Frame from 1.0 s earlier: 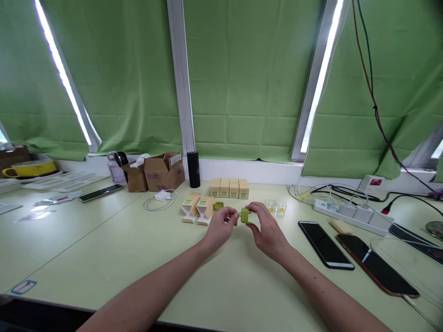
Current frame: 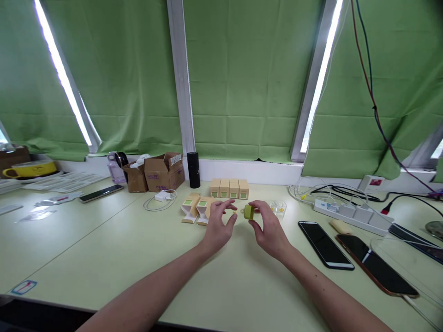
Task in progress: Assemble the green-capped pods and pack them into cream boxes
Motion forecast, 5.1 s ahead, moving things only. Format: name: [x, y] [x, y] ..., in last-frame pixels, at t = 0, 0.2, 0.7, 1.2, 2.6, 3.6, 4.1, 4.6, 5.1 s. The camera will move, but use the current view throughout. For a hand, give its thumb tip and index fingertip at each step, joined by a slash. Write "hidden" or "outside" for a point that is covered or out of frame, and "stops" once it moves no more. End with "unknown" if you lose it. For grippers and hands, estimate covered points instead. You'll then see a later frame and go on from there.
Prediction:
green cap with loop: [248, 212] [246, 214] [244, 214] [243, 214] [242, 213] [242, 215] [244, 219] [234, 206] [232, 207]
left hand: [235, 215]/[236, 202] [240, 222]/[243, 204] [241, 220]/[242, 206] [240, 219]/[243, 207] [240, 219]/[242, 206] [236, 208]/[238, 220] [241, 227]/[248, 211] [233, 210]/[234, 200] [231, 210]/[234, 202]
right hand: [254, 220]/[248, 206] [252, 222]/[244, 205] [251, 222]/[243, 215] [251, 221]/[241, 215] [251, 221]/[239, 215] [247, 221]/[245, 209] [247, 218]/[245, 211] [263, 210]/[260, 204] [262, 211]/[257, 209]

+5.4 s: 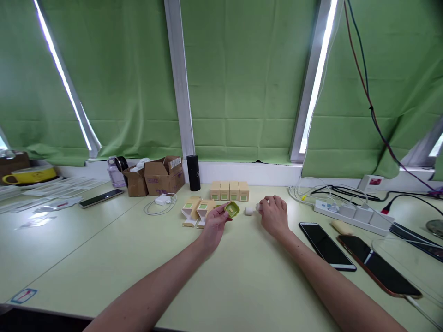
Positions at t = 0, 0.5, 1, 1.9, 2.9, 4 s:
green cap with loop: [232, 209] [234, 210] [236, 212] [237, 213] [241, 216] [243, 215]
white pod insert: [259, 207] [254, 206] [256, 212] [253, 211] [249, 217] [249, 216]
left hand: [230, 212]/[233, 205] [232, 210]/[236, 206] [234, 211]/[238, 209] [237, 213]/[239, 207] [247, 222]/[240, 211] [249, 224]/[241, 207]
right hand: [263, 209]/[259, 206] [259, 207]/[253, 207] [256, 216]/[255, 205] [254, 212]/[252, 204] [246, 217]/[245, 214] [248, 213]/[246, 213]

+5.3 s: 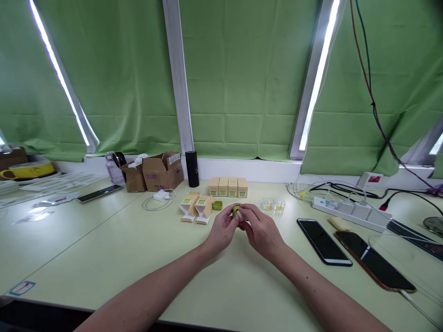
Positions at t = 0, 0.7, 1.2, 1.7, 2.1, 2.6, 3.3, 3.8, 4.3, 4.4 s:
white pod insert: [239, 216] [238, 214] [239, 215] [237, 215] [237, 214] [237, 214] [248, 207] [249, 212] hidden hidden
left hand: [244, 214]/[245, 206] [241, 211]/[243, 204] [240, 212]/[240, 202] [244, 215]/[242, 205] [244, 214]/[244, 207] [244, 213]/[243, 206] [231, 209]/[230, 199] [237, 221]/[239, 202] [240, 221]/[241, 206] [240, 220]/[240, 206]
right hand: [245, 219]/[237, 212] [246, 218]/[237, 213] [247, 218]/[237, 211] [245, 219]/[236, 212] [245, 219]/[236, 213] [245, 219]/[236, 212] [246, 210]/[248, 205] [251, 205]/[245, 213] [251, 205]/[247, 218] [252, 204]/[247, 218]

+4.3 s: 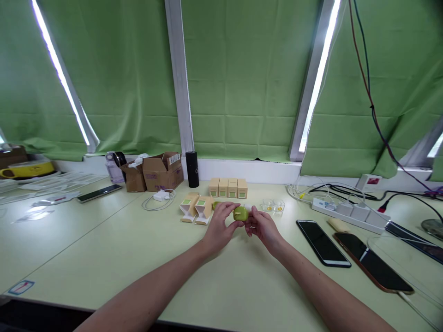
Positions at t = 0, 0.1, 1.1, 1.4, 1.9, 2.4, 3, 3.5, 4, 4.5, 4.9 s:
green cap with loop: [240, 214] [240, 213] [234, 205] [234, 205] [233, 204] [227, 200] [227, 200] [227, 200] [229, 202] [233, 206] [235, 207]
clear pod base with yellow sticker: [279, 207] [279, 207] [279, 207] [279, 207] [276, 204] [250, 208] [251, 207] [248, 210] [240, 216] stops
left hand: [240, 221]/[241, 206] [240, 220]/[240, 206] [233, 204]/[236, 214] [233, 204]/[236, 214] [232, 204]/[235, 213] [226, 200]/[231, 207] [226, 200]/[231, 206] [226, 200]/[230, 206] [227, 202]/[232, 209] [232, 205]/[235, 212] [235, 207]/[236, 213]
right hand: [251, 205]/[246, 218] [252, 205]/[247, 219] [266, 205]/[265, 200] [282, 213]/[278, 206] [274, 205]/[272, 204] [258, 211]/[260, 212] [257, 205]/[255, 199] [248, 213]/[247, 200] [238, 224]/[245, 204] stops

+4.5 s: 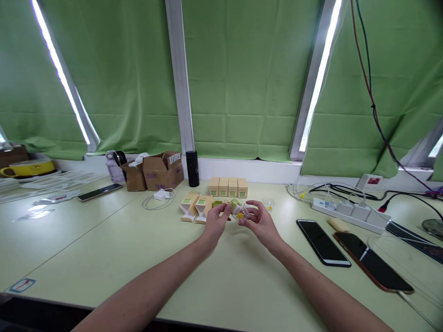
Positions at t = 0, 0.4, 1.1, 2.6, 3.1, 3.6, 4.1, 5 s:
green cap with loop: [233, 206] [235, 206] [237, 209] [241, 208] [242, 209] [239, 211] [236, 211] [235, 221]
clear pod base with yellow sticker: [242, 214] [242, 214] [242, 214] [245, 210] [247, 211] [244, 215] [241, 211] [235, 229]
left hand: [233, 204]/[235, 211] [235, 206]/[236, 212] [237, 207]/[238, 213] [235, 209]/[235, 202] [234, 208]/[234, 204] [244, 217]/[237, 201] [238, 220]/[234, 200] [229, 214]/[226, 202]
right hand: [238, 220]/[247, 204] [239, 220]/[247, 205] [239, 219]/[247, 205] [250, 209]/[246, 201] [254, 206]/[248, 203] [247, 216]/[250, 202] [254, 214]/[257, 200] [252, 211]/[255, 206]

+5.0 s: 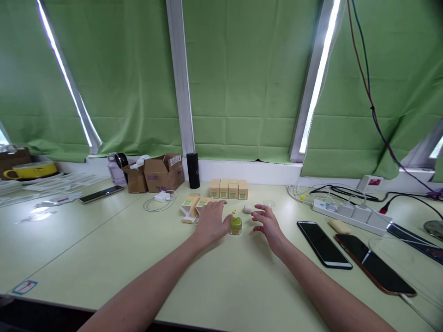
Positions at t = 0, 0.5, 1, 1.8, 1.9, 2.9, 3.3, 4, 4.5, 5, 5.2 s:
cream box with green label: [203, 204] [206, 204] [214, 191] [242, 209] [242, 215] [237, 211] [233, 199] [237, 203] [238, 203] [238, 206] [238, 209]
left hand: [229, 215]/[227, 204] [210, 209]/[205, 204] [212, 199]/[212, 188] [232, 217]/[236, 200] [229, 216]/[236, 202] [236, 221]/[231, 204] [229, 204]/[220, 190] [232, 205]/[225, 195] [233, 215]/[233, 202] stops
right hand: [252, 213]/[256, 208] [250, 212]/[253, 209] [249, 210]/[252, 206] [251, 218]/[250, 200] [255, 220]/[247, 202] [253, 217]/[255, 197] [250, 217]/[253, 199] [247, 218]/[242, 205] stops

